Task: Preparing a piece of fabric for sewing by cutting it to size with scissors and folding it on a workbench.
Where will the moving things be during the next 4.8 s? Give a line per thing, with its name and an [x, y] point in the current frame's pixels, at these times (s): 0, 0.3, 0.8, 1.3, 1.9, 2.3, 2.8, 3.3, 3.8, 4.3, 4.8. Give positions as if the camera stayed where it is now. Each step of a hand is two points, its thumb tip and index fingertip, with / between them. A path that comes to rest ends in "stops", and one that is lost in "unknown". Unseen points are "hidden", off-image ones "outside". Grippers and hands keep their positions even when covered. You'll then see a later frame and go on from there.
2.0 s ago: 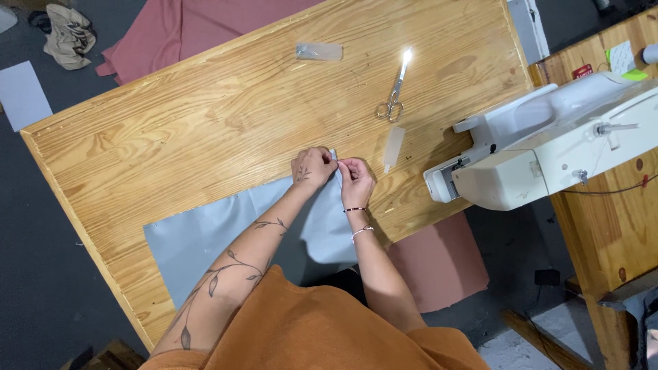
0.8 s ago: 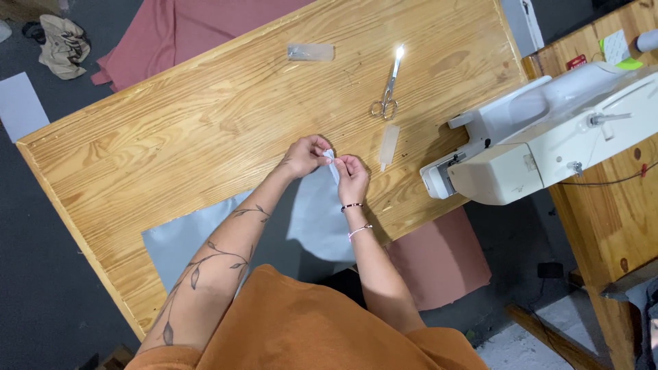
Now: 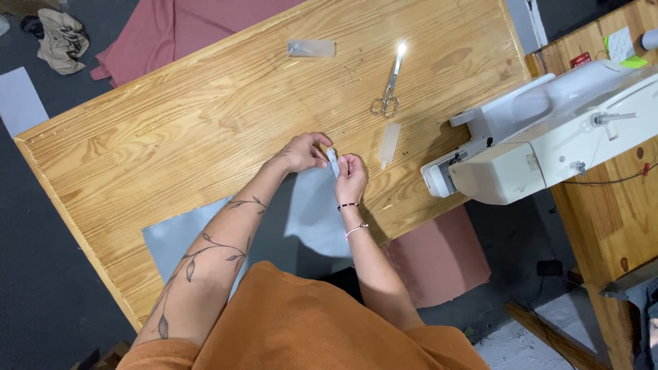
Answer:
gray fabric with leaf-patterned side: [259, 234] [260, 234] [259, 234] [259, 232] [260, 232] [254, 246] [252, 251] [218, 234] [235, 237] [239, 258] [237, 260]
left hand: [327, 167]/[331, 148] [326, 167]/[327, 151] [324, 166]/[327, 150] [321, 164]/[327, 146] [323, 162]/[323, 144] [243, 238]/[230, 223] [212, 270]/[175, 260] [207, 198]/[178, 176] [266, 204]/[251, 183] [286, 268]/[264, 249] [196, 249]/[160, 235]
right hand: [342, 157]/[341, 158] [343, 157]/[342, 158] [338, 154]/[337, 154] [333, 157]/[334, 153] [321, 163]/[330, 148] [321, 161]/[330, 152] [329, 160]/[339, 149] [358, 218]/[366, 219] [355, 254]/[367, 243] [323, 258]/[317, 226] [250, 224]/[255, 189]

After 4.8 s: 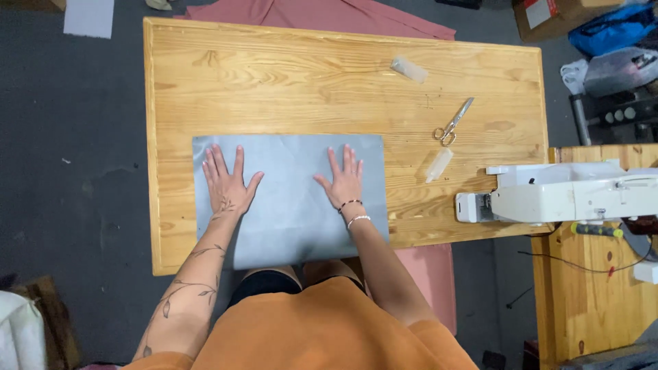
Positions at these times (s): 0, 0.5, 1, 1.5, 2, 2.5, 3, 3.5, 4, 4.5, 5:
gray fabric with leaf-patterned side: [290, 199] [290, 191] [292, 195] [294, 191] [294, 189] [291, 190] [295, 196] [302, 201] [302, 210] [305, 212] [292, 72]
left hand: [263, 173]/[240, 147] [274, 132]/[214, 126] [280, 150]/[267, 124] [289, 138]/[286, 138] [318, 138]/[318, 137] [313, 138]/[316, 131] [316, 147]/[320, 140] [305, 161]/[306, 157] [263, 182]/[265, 170] [258, 200]/[260, 191] outside
right hand: [314, 174]/[331, 147] [323, 140]/[365, 129] [342, 151]/[365, 131] [413, 104]/[420, 106] [398, 108]/[399, 104] [363, 151]/[364, 154] [382, 131]/[383, 133] [345, 164]/[343, 160] [350, 178]/[344, 170] [361, 185]/[352, 178] outside

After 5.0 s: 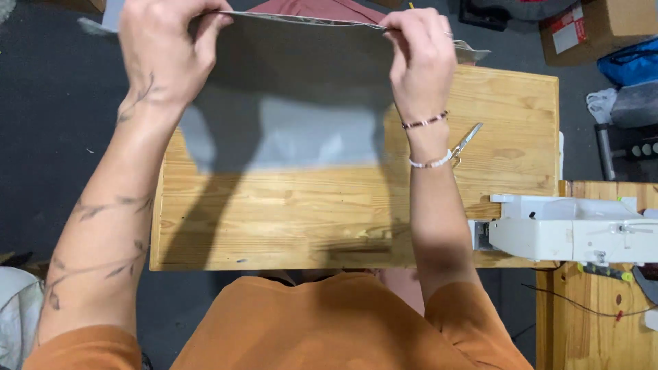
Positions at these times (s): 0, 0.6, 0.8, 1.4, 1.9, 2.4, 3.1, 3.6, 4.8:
gray fabric with leaf-patterned side: [293, 92] [288, 138] [287, 141] [289, 145] [286, 155] [287, 182] [278, 246] [298, 288] [287, 221]
left hand: [222, 17]/[227, 19] [264, 232]/[262, 227] [259, 236]/[255, 233] [220, 230]/[223, 227] [274, 272]/[274, 227] [256, 273]/[265, 261] [253, 339]/[255, 335] [261, 281]/[262, 277] [298, 183]/[299, 181]
right hand: [394, 31]/[383, 31] [335, 222]/[334, 217] [337, 228]/[341, 217] [347, 224]/[358, 207] [325, 254]/[346, 223] [326, 275]/[322, 257] [335, 320]/[330, 318] [340, 270]/[339, 265] [338, 188]/[336, 181]

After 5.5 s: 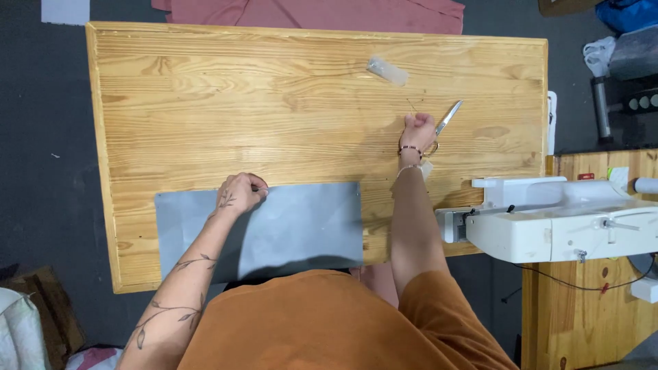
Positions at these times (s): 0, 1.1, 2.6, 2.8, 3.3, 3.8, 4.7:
gray fabric with leaf-patterned side: [263, 230] [262, 231] [258, 235] [253, 237] [231, 219] [198, 201] [175, 180]
left hand: [265, 192]/[267, 188] [261, 195]/[261, 190] [249, 195]/[255, 190] [245, 197]/[252, 192] [211, 168]/[220, 160] [247, 185]/[255, 179] [248, 200]/[246, 166]
right hand: [408, 117]/[415, 117] [273, 192]/[272, 188] [286, 188]/[293, 181] [323, 193]/[332, 187] [326, 224]/[344, 208] [300, 184]/[303, 185] [308, 205]/[314, 201]

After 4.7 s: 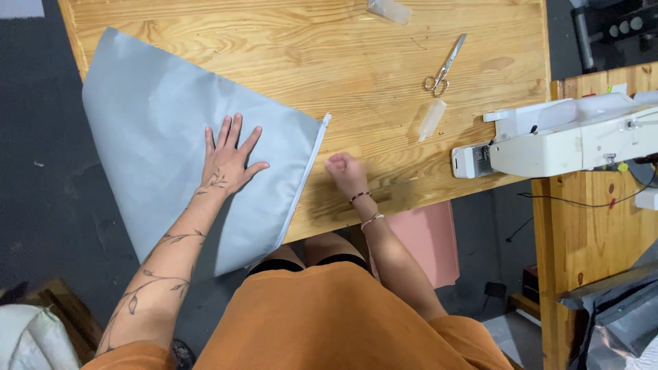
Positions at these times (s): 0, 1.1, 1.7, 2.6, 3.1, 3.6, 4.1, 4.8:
gray fabric with leaf-patterned side: [190, 154] [197, 153] [184, 184] [196, 286] [197, 307] [205, 302] [225, 284] [227, 280]
metal scissors: [444, 69] [448, 64] [366, 107] [317, 261] [316, 273] [321, 269] [335, 264] [336, 259]
left hand: [268, 165]/[260, 130] [314, 142]/[311, 135] [261, 172]/[263, 164] [292, 283]/[301, 277] [282, 294]/[295, 290] [293, 295]/[305, 300] [308, 288]/[316, 297] [314, 282]/[320, 291]
right hand: [326, 164]/[330, 159] [431, 86]/[441, 89] [359, 136]/[376, 128] [354, 307]/[359, 254] [338, 306]/[357, 267] [336, 299]/[358, 267] [347, 296]/[369, 264] [344, 288]/[371, 267]

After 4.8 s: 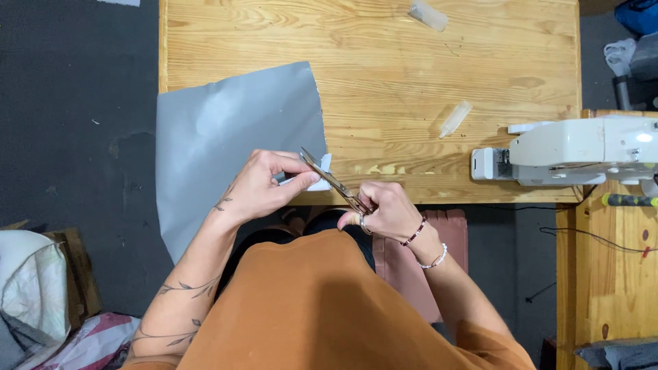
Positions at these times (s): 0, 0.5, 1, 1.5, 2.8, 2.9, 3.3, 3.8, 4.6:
gray fabric with leaf-patterned side: [234, 144] [234, 141] [235, 134] [234, 136] [222, 140] [219, 143] [215, 143] [225, 149] [228, 146]
metal scissors: [337, 185] [335, 185] [354, 164] [369, 153] [376, 140] [376, 140] [376, 140] [376, 140] [384, 143]
left hand: [312, 176]/[316, 189] [312, 176]/[322, 182] [308, 152]/[319, 155] [286, 135]/[295, 135] [236, 135]/[247, 134] [223, 133]/[232, 130] [168, 140]/[174, 131] [216, 142]/[211, 136] [237, 153]/[234, 150]
right hand: [340, 223]/[370, 209] [337, 231]/[367, 202] [335, 205]/[359, 198] [356, 167]/[376, 178] [278, 153]/[276, 110] [272, 158]/[266, 110] [282, 143]/[280, 133] [300, 155]/[299, 148] [388, 165]/[396, 162]

